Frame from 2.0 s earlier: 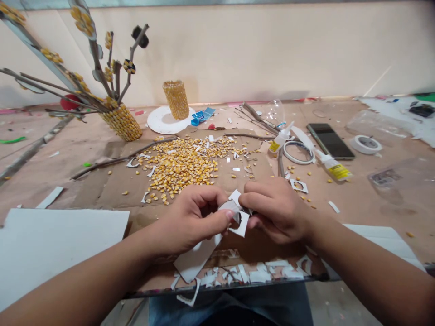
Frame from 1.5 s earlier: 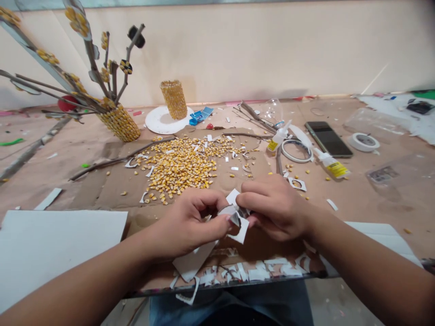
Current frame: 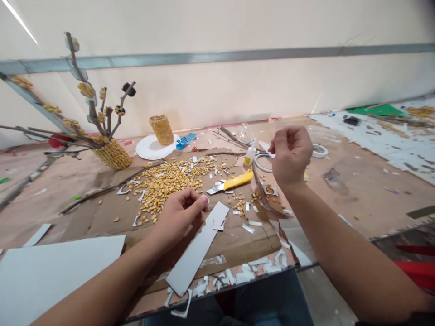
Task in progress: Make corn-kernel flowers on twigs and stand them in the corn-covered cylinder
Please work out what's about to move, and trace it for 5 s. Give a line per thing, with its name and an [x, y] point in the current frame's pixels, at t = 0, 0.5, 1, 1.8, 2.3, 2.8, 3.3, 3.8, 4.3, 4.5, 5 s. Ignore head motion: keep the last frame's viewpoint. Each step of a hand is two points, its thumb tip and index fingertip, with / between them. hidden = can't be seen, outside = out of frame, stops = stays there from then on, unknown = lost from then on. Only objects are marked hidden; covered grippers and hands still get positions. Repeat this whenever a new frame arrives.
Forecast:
small white foam disc: [205, 199] [204, 199] [204, 203] hidden hidden [196, 190] [204, 204] [204, 205] [210, 216] [207, 217] hidden
small glue bottle with yellow label: [249, 156] [249, 156] [249, 156] [233, 163] [235, 164] [228, 167] [228, 174] [227, 176] [236, 160] stops
left hand: [212, 197]/[203, 209] [211, 198]/[204, 194] [208, 204]/[206, 204] [215, 227]/[213, 229] [232, 290]/[215, 306] [204, 194]/[200, 188] [217, 206]/[210, 198] [215, 209]/[209, 200] [220, 223]/[218, 214] [217, 225]/[217, 214] unknown
right hand: [278, 133]/[278, 135] [365, 100]/[396, 90] [255, 161]/[261, 155] [225, 167]/[227, 167] [226, 167]/[231, 168] [231, 158]/[239, 169] [237, 154]/[238, 175] [226, 162]/[239, 174] [232, 164]/[240, 151] [231, 169]/[237, 153] [234, 169]/[240, 141]

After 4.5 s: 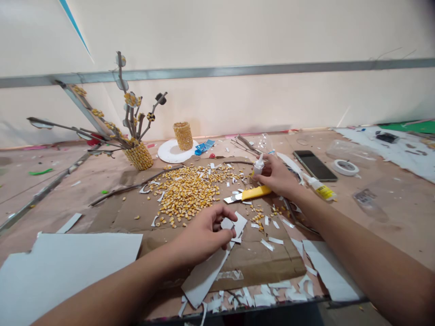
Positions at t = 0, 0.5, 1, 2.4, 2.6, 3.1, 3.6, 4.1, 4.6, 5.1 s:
small white foam disc: [227, 224] hidden hidden [208, 197] [205, 198] hidden hidden hidden hidden hidden
thin white tape roll: hidden hidden [286, 175] [240, 191] [238, 194] [243, 195] [237, 212] [224, 195] [226, 195] [235, 210]
strip of white tape: hidden hidden hidden hidden hidden hidden hidden [246, 202] [280, 146] hidden
right hand: [250, 177]/[257, 161] [254, 177]/[262, 149] [280, 163]/[281, 164] [244, 206]/[249, 209] [240, 212]/[245, 214] [234, 212]/[235, 207] [236, 223]/[235, 207] [250, 224]/[252, 223] [289, 150]/[290, 151] [232, 221]/[225, 206]

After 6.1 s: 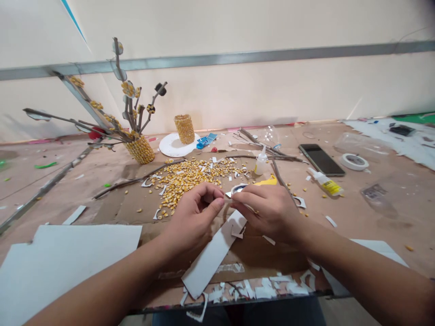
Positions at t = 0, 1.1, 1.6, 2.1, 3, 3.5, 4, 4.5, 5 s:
small white foam disc: hidden [225, 201] [227, 202] [221, 196] [209, 184] [221, 196] [221, 199] [224, 200] [226, 202]
left hand: [223, 200]/[222, 199] [232, 207]/[232, 199] [234, 204]/[233, 204] [233, 206]/[233, 208] [213, 182]/[213, 181] [227, 198]/[228, 198] [233, 203]/[231, 199] [230, 205]/[237, 201] [230, 206]/[236, 198]
right hand: [235, 202]/[235, 202] [236, 202]/[234, 202] [235, 203]/[233, 205] [236, 205]/[231, 205] [239, 196]/[232, 191] [234, 203]/[228, 198] [234, 205]/[226, 198] [234, 205]/[224, 194] [234, 205]/[230, 207]

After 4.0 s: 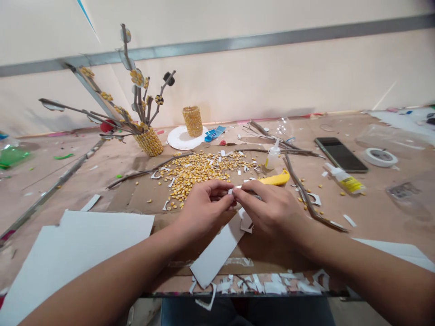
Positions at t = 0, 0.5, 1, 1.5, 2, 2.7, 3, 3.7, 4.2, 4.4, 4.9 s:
left hand: [243, 196]/[241, 192] [240, 198]/[247, 194] [240, 199]/[246, 192] [239, 199]/[248, 194] [238, 200]/[247, 195] [237, 200]/[247, 195] [238, 201]/[245, 194] [235, 199]/[241, 193] [242, 203]/[246, 191] [242, 201]/[245, 193] [235, 198]/[239, 191]
right hand: [244, 198]/[236, 191] [244, 199]/[233, 186] [244, 198]/[240, 200] [244, 199]/[243, 201] [245, 201]/[244, 207] [242, 198]/[240, 198] stops

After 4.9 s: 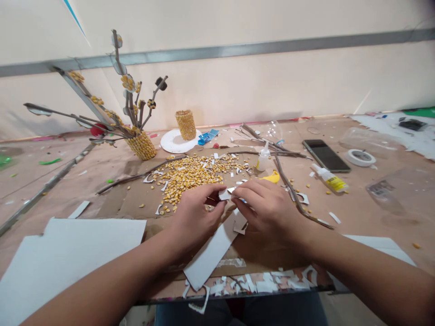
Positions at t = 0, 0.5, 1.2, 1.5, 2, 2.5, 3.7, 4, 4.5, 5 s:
small white foam disc: [225, 195] [226, 196] [224, 198] [220, 193] [214, 184] [208, 179] [224, 200] [228, 211] [229, 215] [222, 196]
yellow utility knife: [266, 178] [266, 178] [266, 178] [266, 178] [266, 178] [266, 178] [258, 201] [255, 204] [261, 215] [267, 228]
thin white tape roll: hidden hidden [243, 204] [243, 203] [252, 201] [232, 208] [236, 206] stops
left hand: [227, 201]/[231, 193] [230, 203]/[233, 194] [231, 199]/[232, 196] [230, 202]/[232, 200] [222, 182]/[215, 182] [218, 180]/[213, 175] [234, 204]/[229, 189] [234, 214]/[235, 196] [236, 219]/[241, 208] [236, 202]/[231, 192]
right hand: [236, 198]/[234, 200] [235, 199]/[234, 201] [234, 201]/[233, 204] [235, 200]/[232, 203] [240, 195]/[235, 196] [231, 222]/[217, 202] [238, 196]/[241, 204] [235, 211]/[232, 210] [233, 203]/[241, 209] [234, 193]/[239, 204]

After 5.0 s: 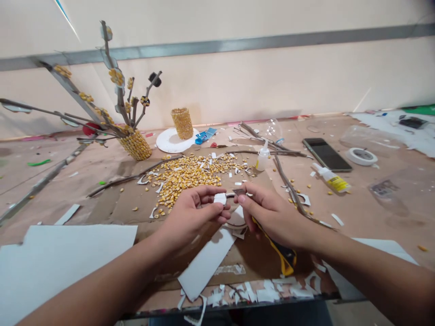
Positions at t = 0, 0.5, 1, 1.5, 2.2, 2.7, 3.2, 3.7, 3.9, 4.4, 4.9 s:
small white foam disc: [220, 199] [223, 207] [226, 208] [226, 208] [226, 209] [228, 209] [227, 210] [230, 211] [231, 211] [233, 211] [226, 198]
yellow utility knife: [268, 235] [270, 247] [273, 247] [274, 248] [270, 243] [270, 240] [267, 232] [266, 230] [267, 228] [270, 227] [281, 240]
left hand: [235, 206]/[229, 194] [239, 204]/[233, 202] [236, 208]/[236, 203] [234, 207]/[237, 203] [234, 208]/[237, 205] [234, 208]/[238, 206] [236, 210]/[239, 207] [232, 216]/[239, 202] [234, 217]/[240, 207] [241, 219]/[237, 208] [235, 204]/[229, 192]
right hand: [233, 196]/[237, 208] [231, 209]/[236, 222] [232, 208]/[235, 223] [232, 208]/[236, 222] [232, 210]/[234, 225] [234, 211]/[236, 226] [235, 211]/[240, 218] [237, 210]/[239, 212] [238, 209]/[242, 214] [240, 221]/[248, 223] [240, 212]/[245, 231]

